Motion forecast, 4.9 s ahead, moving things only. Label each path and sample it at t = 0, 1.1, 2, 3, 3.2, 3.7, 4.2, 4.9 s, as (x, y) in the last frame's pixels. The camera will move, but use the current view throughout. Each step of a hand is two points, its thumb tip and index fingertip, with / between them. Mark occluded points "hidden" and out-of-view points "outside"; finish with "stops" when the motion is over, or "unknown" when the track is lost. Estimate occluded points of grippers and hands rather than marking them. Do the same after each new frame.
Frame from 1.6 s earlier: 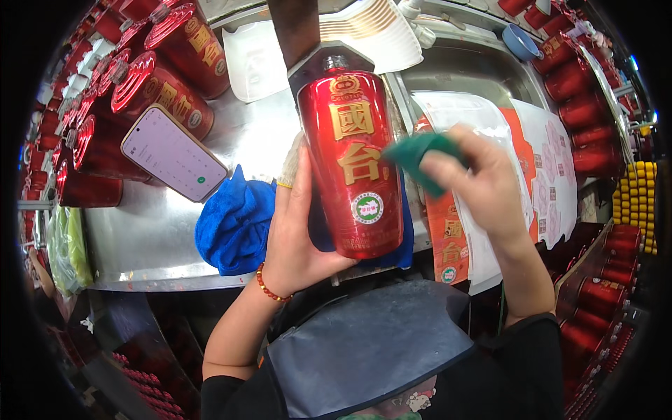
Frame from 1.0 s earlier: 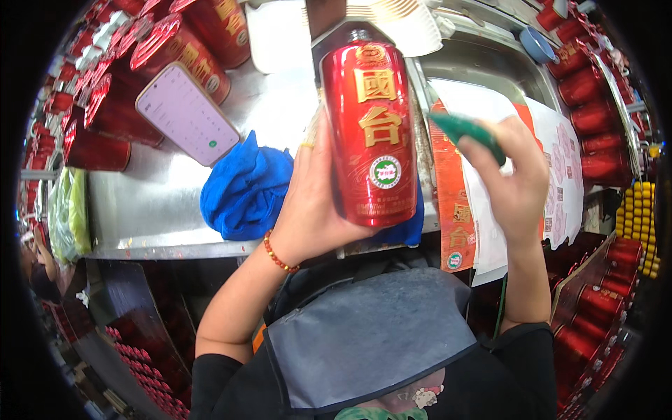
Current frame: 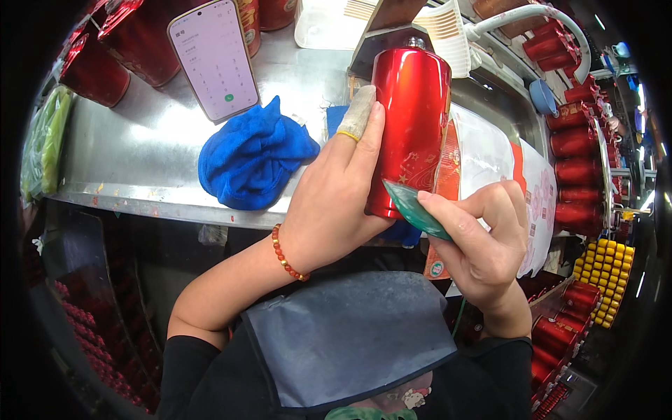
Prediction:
red glossy bottle: (407, 128) (402, 127) (413, 96) (413, 96) (413, 96) (410, 118) (405, 119) (403, 122)
green squeegee: (416, 210) (455, 156) (504, 211) (512, 180) (496, 150) (448, 108) (455, 126) (464, 120)
crumpled blue cloth: (254, 156) (254, 156) (457, 167) (385, 137) (331, 197) (242, 150) stops
left hand: (392, 204)/(379, 100) (372, 203)/(369, 107) (412, 205)/(442, 160) (439, 211)/(448, 191) (361, 230)/(343, 211) (416, 219)/(375, 92) (408, 207)/(391, 104) (411, 205)/(379, 96)
right hand: (442, 217)/(435, 180) (452, 179)/(450, 146) (484, 217)/(500, 202) (510, 185)/(516, 176) (484, 162)/(499, 137) (473, 124)/(460, 87) (470, 135)/(462, 107) (472, 131)/(468, 101)

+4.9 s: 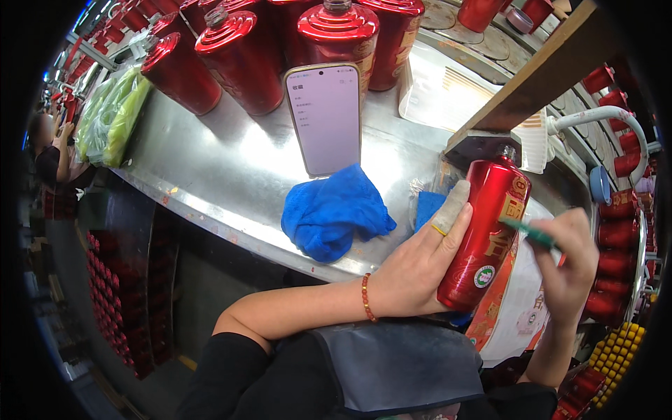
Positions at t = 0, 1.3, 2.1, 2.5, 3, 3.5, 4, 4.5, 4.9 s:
red glossy bottle: (485, 233) (486, 225) (466, 221) (461, 219) (464, 221) (479, 231) (489, 236) (480, 229) (481, 230)
green squeegee: (530, 232) (527, 303) (569, 304) (568, 273) (579, 252) (587, 248) (528, 327) (504, 287) (521, 278)
clear decal with gold square emblem: hidden (575, 296) (575, 296) (573, 289) (579, 271) (604, 246) (554, 322) (509, 272) (501, 255)
left hand: (467, 290)/(470, 200) (433, 290)/(479, 249) (419, 278)/(438, 211) (415, 276)/(433, 211) (419, 278)/(423, 207) (437, 289)/(444, 198) (445, 289)/(459, 199) (470, 251)/(446, 178) (468, 259)/(446, 181)
right hand: (534, 241)/(538, 218) (531, 307)/(535, 283) (564, 282)/(570, 270) (564, 251)/(573, 240) (564, 240)/(566, 236) (593, 211)/(595, 207) (518, 271)/(523, 261) (501, 226)/(508, 223) (525, 215)/(524, 203)

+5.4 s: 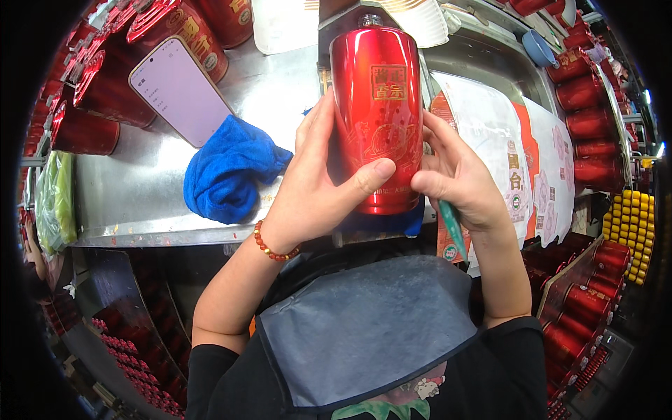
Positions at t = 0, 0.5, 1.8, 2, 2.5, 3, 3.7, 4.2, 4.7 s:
green squeegee: (452, 225) (451, 217) (444, 210) (443, 210) (449, 207) (448, 225) (454, 204) stops
left hand: (387, 172)/(334, 91) (371, 161)/(334, 95) (383, 105)/(358, 66) (383, 103)/(361, 65) (373, 101)/(349, 70) (364, 154)/(338, 99) (360, 106)/(331, 73) (393, 86)/(364, 57) (388, 68)/(353, 51)
right hand: (409, 175)/(408, 113) (412, 161)/(403, 114) (405, 150)/(396, 113) (403, 152)/(395, 113) (407, 151)/(400, 109) (403, 178)/(405, 112) (411, 151)/(402, 111) (403, 147)/(395, 107) (408, 150)/(395, 112)

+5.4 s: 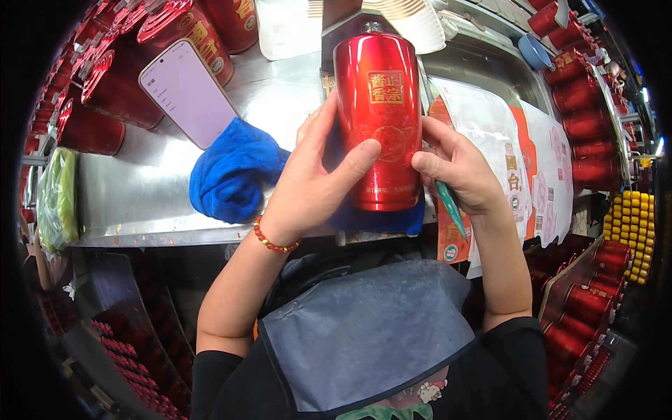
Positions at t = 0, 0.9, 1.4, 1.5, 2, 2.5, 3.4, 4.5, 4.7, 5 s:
green squeegee: (449, 208) (450, 201) (386, 151) (418, 47) (455, 71) (431, 149) (405, 192) (405, 93) (449, 10) outside
clear decal with gold square emblem: (388, 128) (385, 128) (386, 127) (387, 137) (388, 137) (380, 133) (403, 130) (402, 146) (405, 140) (409, 143)
left hand: (372, 147)/(342, 94) (357, 150)/(341, 103) (380, 209)/(336, 100) (383, 208)/(335, 100) (385, 207)/(336, 99) (381, 203)/(325, 92) (394, 191)/(340, 90) (386, 202)/(343, 105) (386, 203)/(343, 104) (392, 209)/(347, 108)
right hand: (407, 156)/(396, 119) (412, 149)/(395, 117) (390, 164)/(373, 134) (417, 63)/(405, 35) (456, 83)/(454, 49) (433, 159)/(433, 129) (441, 201)/(415, 180) (423, 93)/(414, 68) (444, 16)/outside outside

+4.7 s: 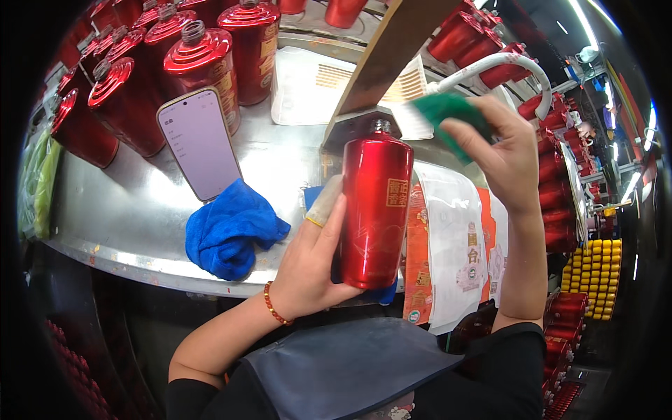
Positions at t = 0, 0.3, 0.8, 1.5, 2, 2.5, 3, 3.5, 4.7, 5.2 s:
green squeegee: (452, 119) (424, 80) (423, 80) (419, 86) (490, 140) (490, 214) (471, 310) (423, 337) (428, 316) (424, 312)
thin gold decal strip: hidden hidden hidden hidden (452, 90) (452, 309) (403, 280) (379, 287) (380, 277) (371, 274)
left hand: (366, 276)/(346, 191) (370, 281)/(348, 194) (371, 283)/(348, 198) (374, 283)/(346, 191) (369, 289)/(344, 205) (441, 313)/(453, 295) (388, 308)/(392, 301) (368, 294)/(371, 282) (358, 277)/(347, 277) (333, 289)/(344, 278)
right hand: (447, 126)/(453, 106) (420, 54)/(417, 60) (408, 70)/(416, 62) (415, 54)/(414, 53) (469, 87)/(471, 89) (469, 322)/(481, 311) (447, 272)/(449, 241) (393, 298)/(382, 293) (401, 274)/(403, 276) (399, 273)/(401, 275)

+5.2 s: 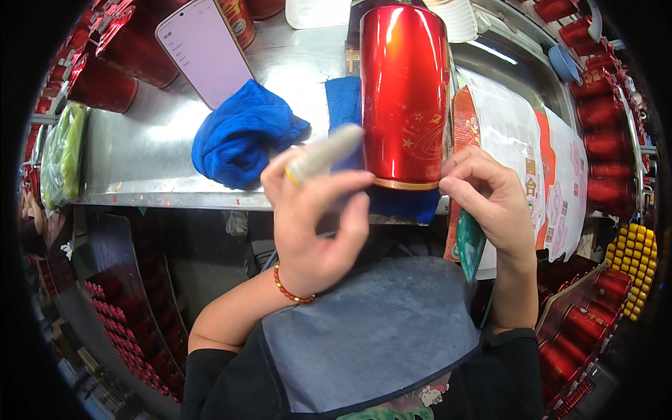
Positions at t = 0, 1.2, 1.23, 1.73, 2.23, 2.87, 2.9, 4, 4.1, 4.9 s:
thin gold decal strip: (405, 185) (402, 188) (402, 188) (401, 189) (402, 188) (418, 188) (421, 188) (403, 189) (402, 189) (420, 188)
left hand: (355, 199)/(365, 181) (385, 176)/(377, 99) (384, 176)/(374, 99) (381, 207)/(377, 144) (372, 173)/(369, 105) (369, 217)/(398, 209) (371, 215)/(402, 211) (372, 177)/(361, 106) (371, 178)/(360, 108) (395, 196)/(420, 155)

